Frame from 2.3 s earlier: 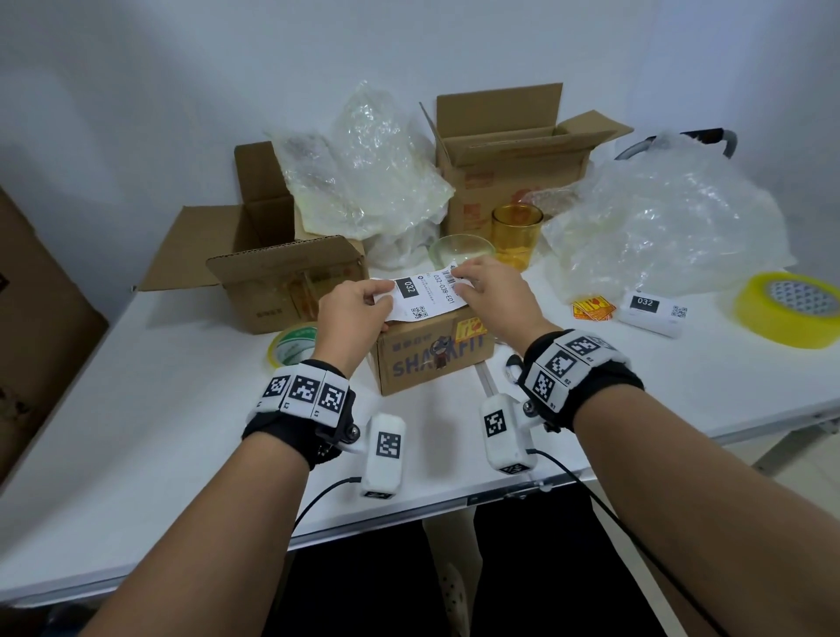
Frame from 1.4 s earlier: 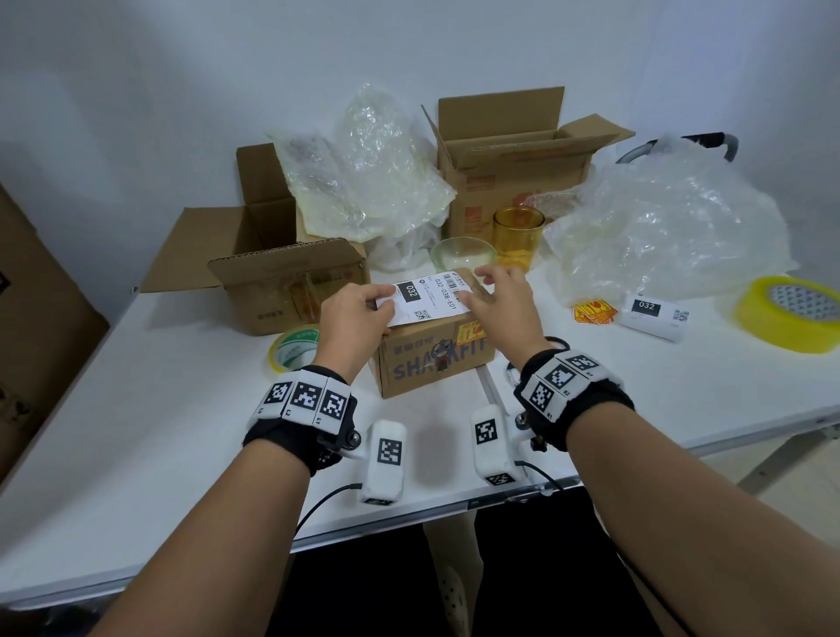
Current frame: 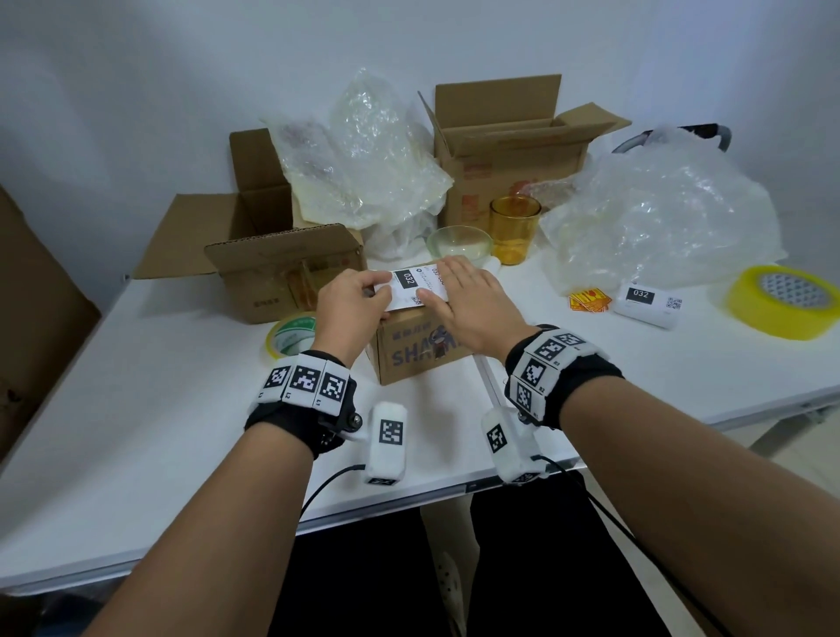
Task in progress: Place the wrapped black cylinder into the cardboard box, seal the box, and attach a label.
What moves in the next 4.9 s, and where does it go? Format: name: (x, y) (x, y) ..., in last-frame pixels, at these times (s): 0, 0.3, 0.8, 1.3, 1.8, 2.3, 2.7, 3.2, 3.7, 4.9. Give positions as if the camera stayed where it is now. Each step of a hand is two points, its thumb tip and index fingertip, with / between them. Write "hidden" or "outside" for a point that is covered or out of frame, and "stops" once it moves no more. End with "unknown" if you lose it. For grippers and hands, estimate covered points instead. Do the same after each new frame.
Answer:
small brown printed cardboard box: (424, 332) (424, 332) (424, 332) (424, 332) (424, 332) (424, 332) (424, 332) (422, 324) (426, 320) (184, 104)
white shipping label: (419, 284) (421, 285) (418, 282) (416, 282) (412, 281) (414, 280) (419, 283) (414, 284) (419, 282) (139, 48)
left hand: (381, 280)/(387, 268) (380, 282)/(387, 270) (376, 278)/(384, 265) (364, 290)/(375, 276) (355, 313)/(350, 275) (392, 328)/(358, 270) (389, 325)/(357, 272) (395, 321)/(394, 286) (398, 305)/(388, 252) (183, 109)/(111, 25)
right hand: (424, 292)/(443, 261) (417, 294)/(434, 263) (405, 290)/(408, 268) (397, 285)/(388, 273) (373, 286)/(370, 283) (371, 302)/(365, 282) (385, 321)/(372, 300) (446, 283)/(441, 302) (466, 260)/(471, 248) (292, 3)/(288, 43)

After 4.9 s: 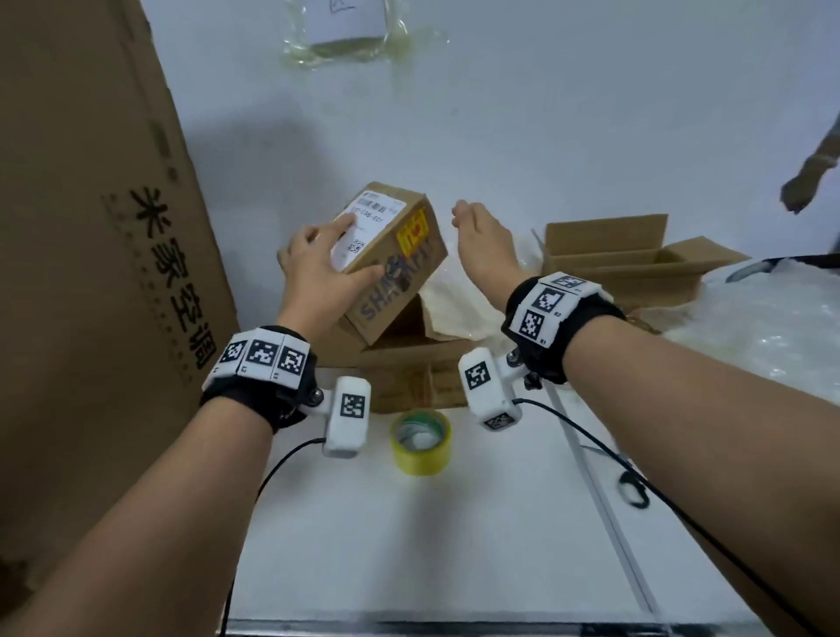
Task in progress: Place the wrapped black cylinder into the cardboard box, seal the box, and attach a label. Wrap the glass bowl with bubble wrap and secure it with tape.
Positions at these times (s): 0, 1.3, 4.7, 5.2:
small brown printed cardboard box: (385, 263) (283, 363) (290, 358) (290, 358)
white shipping label: (362, 229) (280, 342) (293, 332) (293, 332)
clear glass bowl: (564, 360) (564, 360) (566, 302) (598, 280)
yellowish bubble wrap sheet: (459, 299) (459, 299) (484, 281) (471, 251)
left hand: (381, 264)/(348, 215) (290, 373)/(280, 357) (420, 311)/(438, 287) (389, 325)/(382, 295)
right hand: (464, 201)/(452, 219) (341, 334)/(346, 338) (591, 322)/(580, 329) (610, 306)/(597, 314)

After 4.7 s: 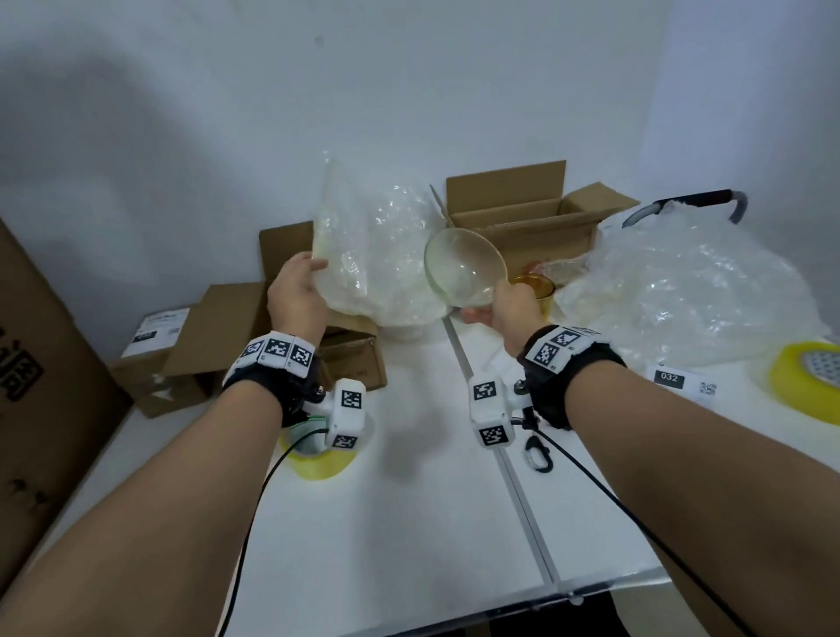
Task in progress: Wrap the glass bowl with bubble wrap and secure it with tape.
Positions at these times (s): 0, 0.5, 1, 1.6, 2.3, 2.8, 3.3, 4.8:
clear glass bowl: (465, 267) (491, 240) (572, 272) (590, 334) (600, 364) (568, 361) (551, 356) (497, 431)
yellowish bubble wrap sheet: (378, 250) (338, 222) (461, 363) (462, 417) (458, 403) (477, 422) (489, 404) (481, 438)
left hand: (300, 294)/(320, 263) (246, 321)/(223, 287) (356, 369)/(378, 341) (491, 482)/(501, 435) (524, 438)/(484, 431) (474, 433)/(475, 439) (473, 395)/(471, 405) (467, 430)/(479, 418)
right hand: (490, 287)/(483, 294) (504, 270)/(494, 278) (583, 317)/(567, 314) (583, 370)/(617, 380) (596, 394)/(620, 407) (580, 369)/(607, 382) (591, 358)/(581, 369) (531, 434)/(515, 424)

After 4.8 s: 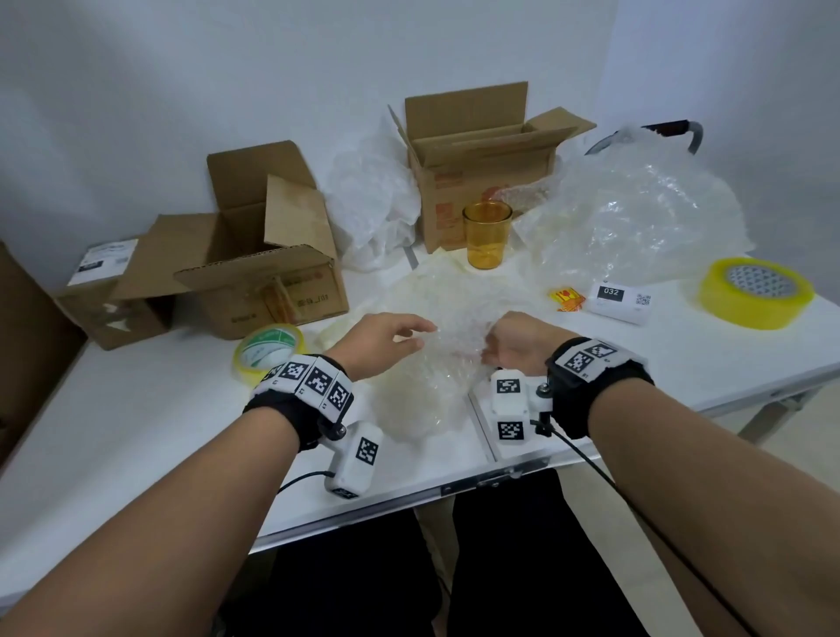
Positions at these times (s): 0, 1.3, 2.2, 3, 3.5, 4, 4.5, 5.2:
clear glass bowl: (453, 344) (463, 347) (453, 326) (455, 365) (437, 349) (442, 307) (453, 316) (416, 294)
yellowish bubble wrap sheet: (433, 341) (440, 341) (447, 306) (456, 329) (451, 306) (443, 271) (452, 270) (424, 239)
left hand: (421, 339)/(433, 328) (405, 312)/(423, 309) (381, 309)/(373, 288) (394, 324)/(382, 346) (354, 338)/(330, 313) (374, 286)/(358, 242) (360, 245)/(372, 248) (327, 221)/(340, 200)
right hand: (482, 343)/(468, 334) (497, 331)/(490, 329) (501, 299)/(545, 307) (517, 310)/(522, 330) (502, 270)/(513, 272) (504, 241)/(507, 229) (554, 234)/(549, 222) (512, 207)/(516, 189)

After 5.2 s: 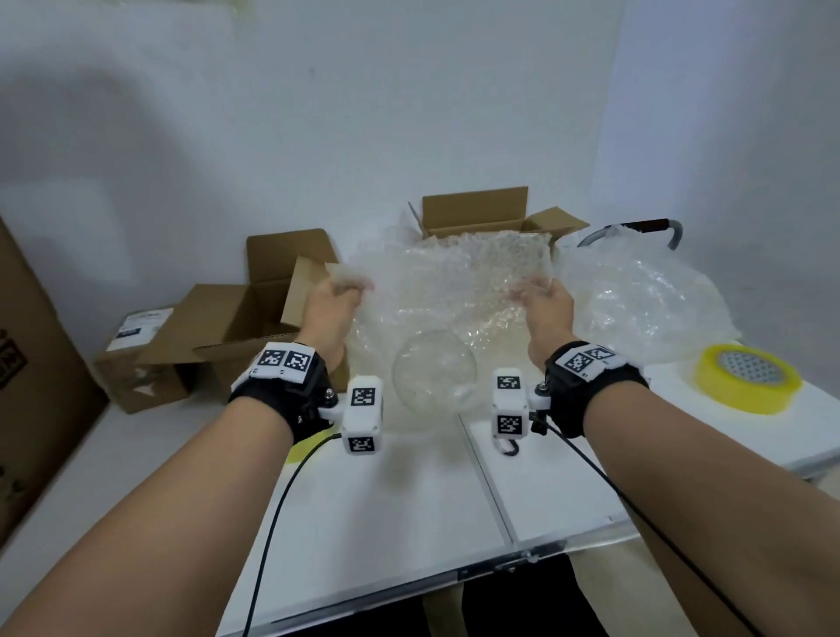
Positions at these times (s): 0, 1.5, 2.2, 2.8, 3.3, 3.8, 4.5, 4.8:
clear glass bowl: (434, 372) (403, 424) (421, 434) (409, 435) (408, 448) (407, 431) (430, 427) (428, 421)
yellowish bubble wrap sheet: (444, 322) (410, 386) (427, 423) (428, 421) (425, 413) (426, 400) (426, 391) (422, 390)
left hand: (359, 304)/(372, 287) (387, 350)/(389, 344) (388, 427)/(410, 409) (374, 407)/(356, 386) (381, 446)/(378, 424) (367, 413)/(370, 410) (413, 414)/(413, 398) (414, 426)/(418, 408)
right hand: (521, 296)/(524, 281) (429, 368)/(423, 374) (448, 332)/(441, 321) (420, 435)/(418, 403) (421, 438)/(408, 424) (404, 442)/(417, 417) (440, 407)/(453, 404) (440, 386)/(456, 366)

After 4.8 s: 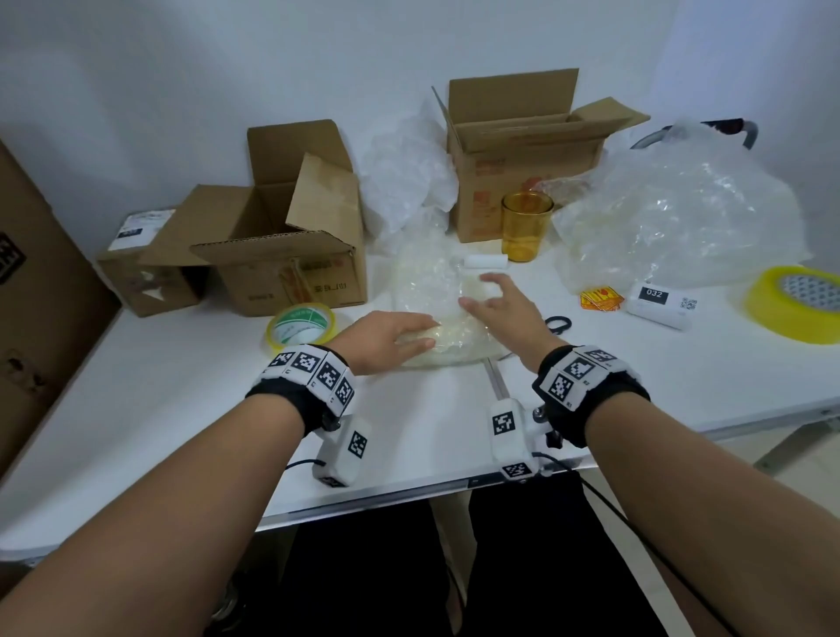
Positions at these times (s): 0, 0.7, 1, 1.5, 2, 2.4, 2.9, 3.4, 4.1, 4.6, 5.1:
clear glass bowl: (446, 335) (443, 331) (441, 330) (440, 330) (444, 333) (442, 333) (437, 334) (428, 329) (439, 336) stops
yellowish bubble wrap sheet: (441, 302) (442, 300) (441, 297) (439, 310) (444, 328) (444, 328) (437, 330) (428, 327) (439, 335) stops
yellow tape roll with green core: (301, 332) (301, 332) (301, 332) (301, 332) (301, 332) (301, 332) (301, 332) (301, 332) (385, 282) (417, 287) (428, 288)
left hand: (431, 340)/(435, 322) (430, 336)/(440, 329) (429, 338)/(438, 331) (430, 338)/(439, 330) (433, 335)/(418, 319) (426, 326)/(433, 307) (427, 340)/(429, 326) (380, 304)/(376, 289) (379, 328)/(369, 321) (414, 329)/(404, 321) (387, 327)/(390, 264)
right hand: (461, 298)/(479, 279) (452, 260)/(464, 273) (436, 249)/(465, 273) (460, 283)/(460, 267) (458, 319)/(424, 304) (436, 334)/(435, 308) (449, 317)/(434, 301) (435, 314)/(431, 310) (432, 257)/(416, 269) (439, 263)/(430, 255) (461, 274)/(464, 274)

